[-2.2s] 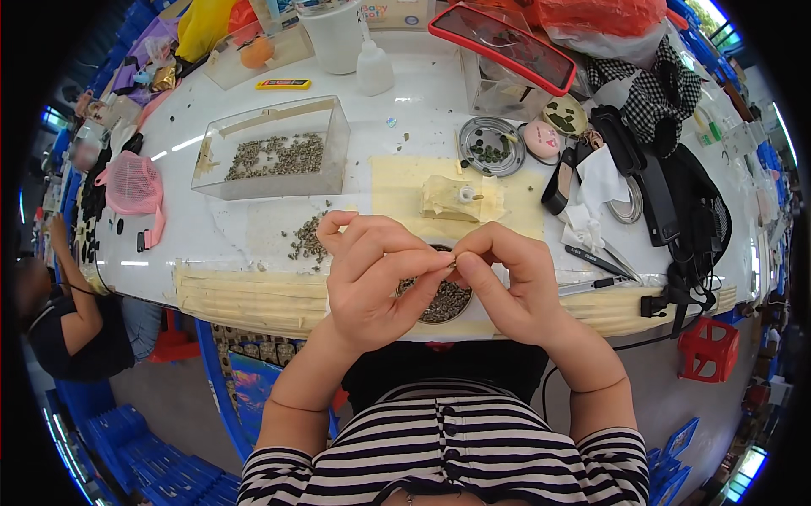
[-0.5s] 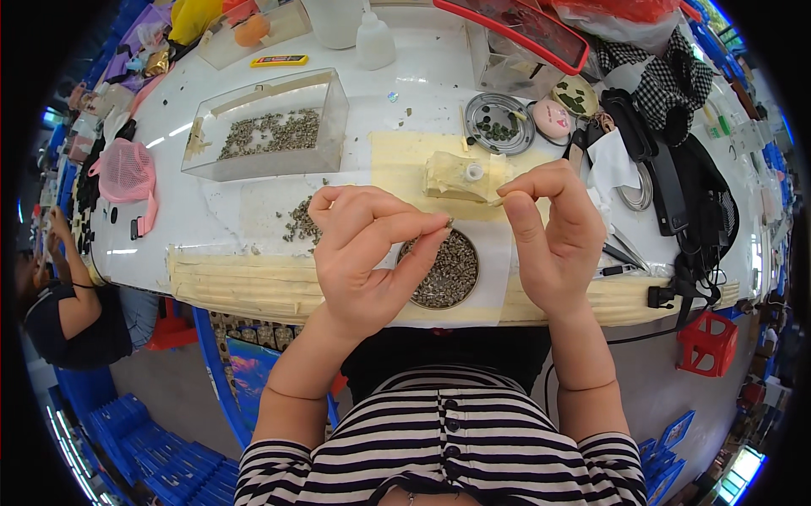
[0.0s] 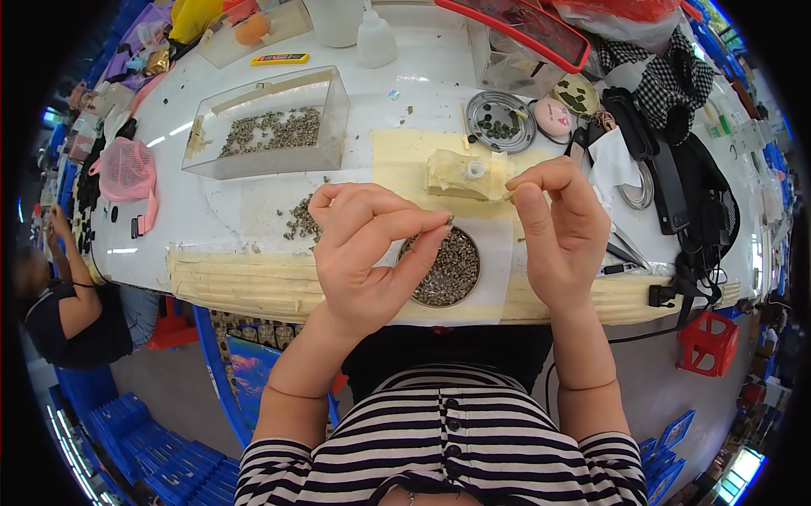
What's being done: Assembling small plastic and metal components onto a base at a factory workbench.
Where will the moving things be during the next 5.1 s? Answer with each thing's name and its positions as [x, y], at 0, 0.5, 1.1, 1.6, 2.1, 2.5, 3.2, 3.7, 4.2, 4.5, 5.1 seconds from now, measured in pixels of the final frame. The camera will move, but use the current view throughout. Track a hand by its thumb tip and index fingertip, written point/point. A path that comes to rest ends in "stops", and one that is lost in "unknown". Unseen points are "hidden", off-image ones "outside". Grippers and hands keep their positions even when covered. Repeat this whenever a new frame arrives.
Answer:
small metal component: [450, 221] [450, 224] [456, 230] [464, 251] [458, 236] [466, 261] [446, 216] [461, 227] [450, 220] [464, 230] [458, 225]
thin wooden applicator stick: [506, 197] [486, 169] stops
right hand: [510, 187]/[518, 189] [500, 168]/[513, 155] [456, 232]/[468, 228] [460, 251]/[463, 247] [463, 235]/[467, 230] [463, 253]/[453, 254] [458, 240]/[451, 220] [463, 244]/[459, 222] [458, 236]/[460, 213] [461, 244]/[460, 217] [459, 236]/[469, 220]

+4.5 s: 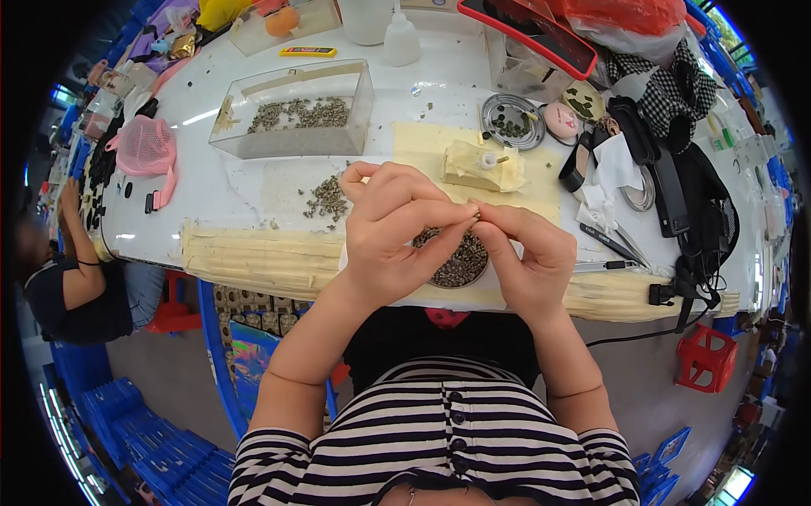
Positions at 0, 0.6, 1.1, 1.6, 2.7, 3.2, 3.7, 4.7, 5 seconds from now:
small metal component: [476, 214] [471, 209] [478, 214] [483, 230] [480, 213] [483, 219] [478, 223] [472, 208] [482, 223]
right hand: [473, 228]/[473, 203] [472, 220]/[482, 204] [481, 218]/[480, 215] [489, 224]/[475, 223] [481, 219]/[486, 216] [484, 218]/[480, 221] [490, 221]/[478, 222] [476, 223]/[485, 211] [485, 221]/[481, 222]

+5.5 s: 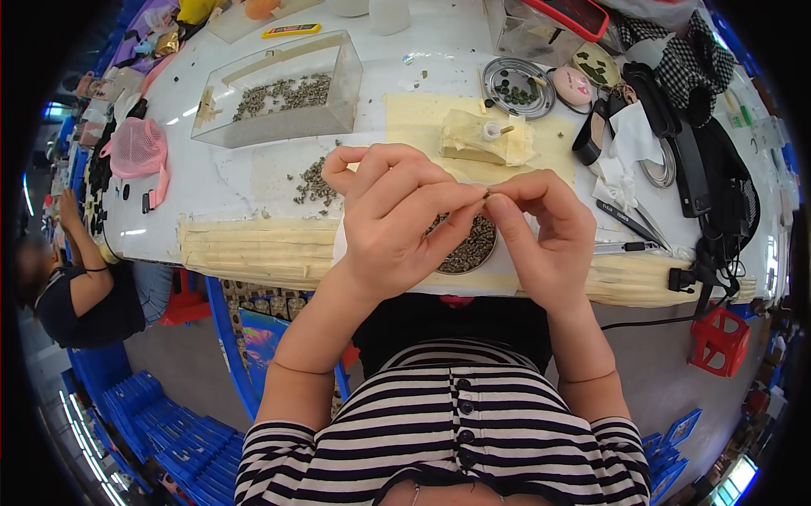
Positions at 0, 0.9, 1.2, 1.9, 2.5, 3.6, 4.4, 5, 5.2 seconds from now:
small metal component: [488, 194] [489, 202] [484, 190] [484, 195] [477, 184] [480, 189] [392, 202] [417, 194] [445, 201]
left hand: [460, 202]/[471, 192] [469, 211]/[477, 200] [461, 195]/[466, 185] [461, 200]/[465, 190] [458, 197]/[464, 184] [457, 194]/[459, 182] [388, 214]/[384, 205] [405, 208]/[408, 196] [426, 219]/[430, 202]
right hand: [490, 201]/[493, 196] [498, 201]/[483, 201] [499, 203]/[495, 192] [483, 214]/[473, 194] [490, 206]/[488, 178] [490, 205]/[487, 182] [500, 198]/[496, 184] [466, 213]/[459, 193] [459, 217]/[450, 194]

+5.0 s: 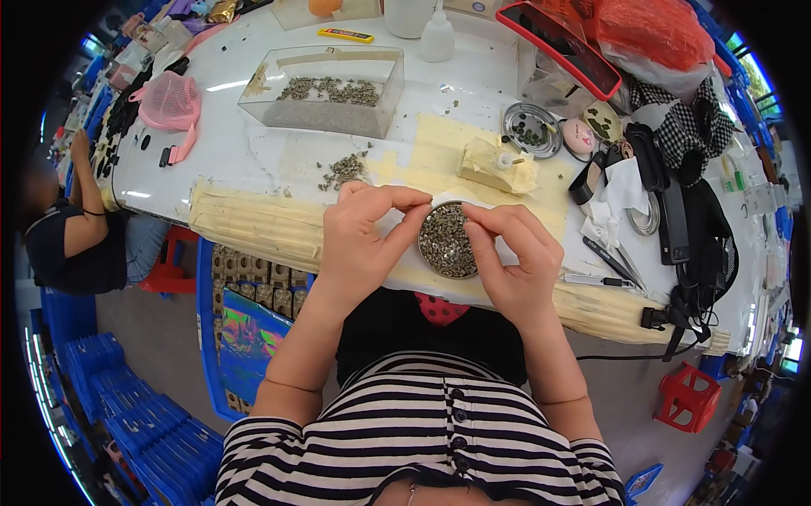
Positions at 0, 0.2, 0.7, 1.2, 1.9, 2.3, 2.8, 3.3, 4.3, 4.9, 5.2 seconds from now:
small metal component: [431, 202] [455, 212] [471, 224] [480, 228] [477, 225] [475, 227] [477, 230] [480, 224] [468, 232] [469, 235] [466, 228]
left hand: [418, 213]/[423, 202] [435, 225]/[442, 210] [455, 229]/[465, 217] [470, 235]/[475, 221] [467, 238]/[474, 218] [464, 231]/[471, 222] [465, 235]/[470, 226] [468, 233]/[472, 221] [457, 242]/[461, 229] [455, 246]/[455, 237] [451, 238]/[452, 227]
right hand: [471, 226]/[469, 207] [465, 228]/[461, 205] [476, 229]/[477, 219] [485, 229]/[481, 228] [484, 229]/[489, 226] [479, 229]/[484, 225] [479, 231]/[486, 229] [480, 231]/[489, 226] [472, 233]/[478, 223] stops

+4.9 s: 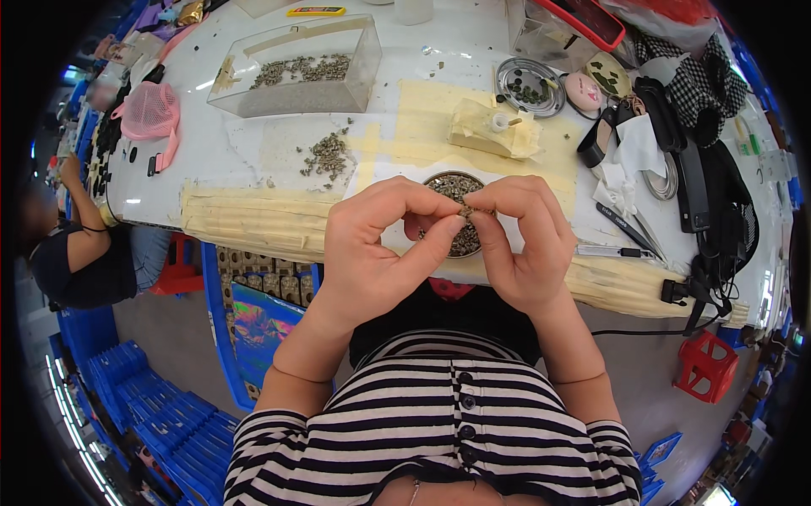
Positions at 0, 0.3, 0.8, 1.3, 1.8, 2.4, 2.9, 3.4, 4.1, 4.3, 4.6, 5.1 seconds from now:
small metal component: [465, 210] [462, 202] [462, 203] [472, 207] [465, 201] [448, 205] [448, 216] [448, 210] [333, 182] hidden hidden hidden
left hand: [451, 224]/[450, 213] [446, 215]/[445, 203] [442, 208]/[446, 198] [454, 216]/[459, 201] [451, 211]/[451, 198] [437, 218]/[435, 204] [437, 224]/[440, 218] [437, 218]/[436, 211] [326, 193]/[320, 177] [331, 183]/[325, 175] [327, 175]/[323, 171] [342, 194]/[350, 179]
right hand: [469, 209]/[475, 197] [474, 209]/[472, 194] [470, 212]/[468, 194] [470, 219]/[471, 202] [468, 214]/[476, 196] [468, 211]/[471, 190] [458, 221]/[452, 204] [469, 213]/[469, 191] [608, 219]/[608, 209] [606, 218]/[606, 206] [609, 215]/[610, 205] [574, 214]/[578, 203]

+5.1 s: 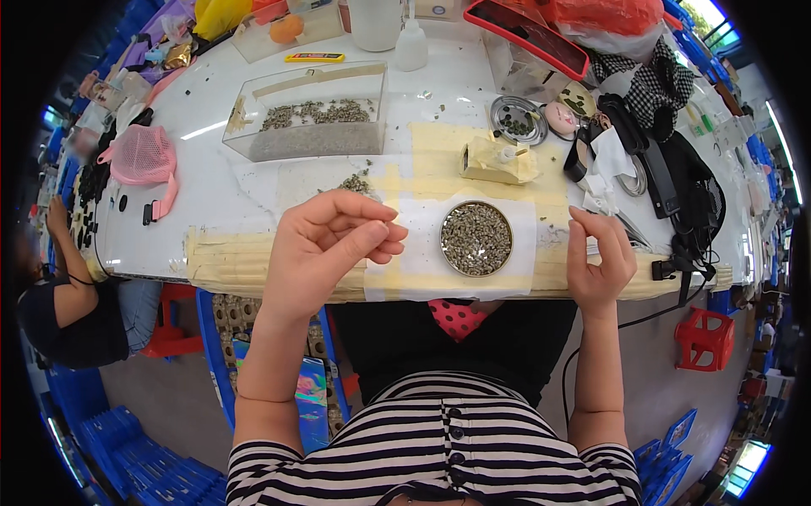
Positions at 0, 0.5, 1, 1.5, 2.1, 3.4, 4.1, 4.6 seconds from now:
left hand: [379, 228]/[385, 214] [464, 223]/[467, 218] [470, 209]/[475, 200] [471, 219]/[474, 200] [467, 214]/[468, 197] [467, 213]/[465, 199] stops
right hand: [570, 221]/[573, 210] [485, 218]/[490, 208] [490, 206]/[490, 190] [492, 211]/[499, 202] [492, 213]/[495, 199] [494, 215]/[497, 199] [486, 220]/[484, 198] [484, 220]/[478, 195]

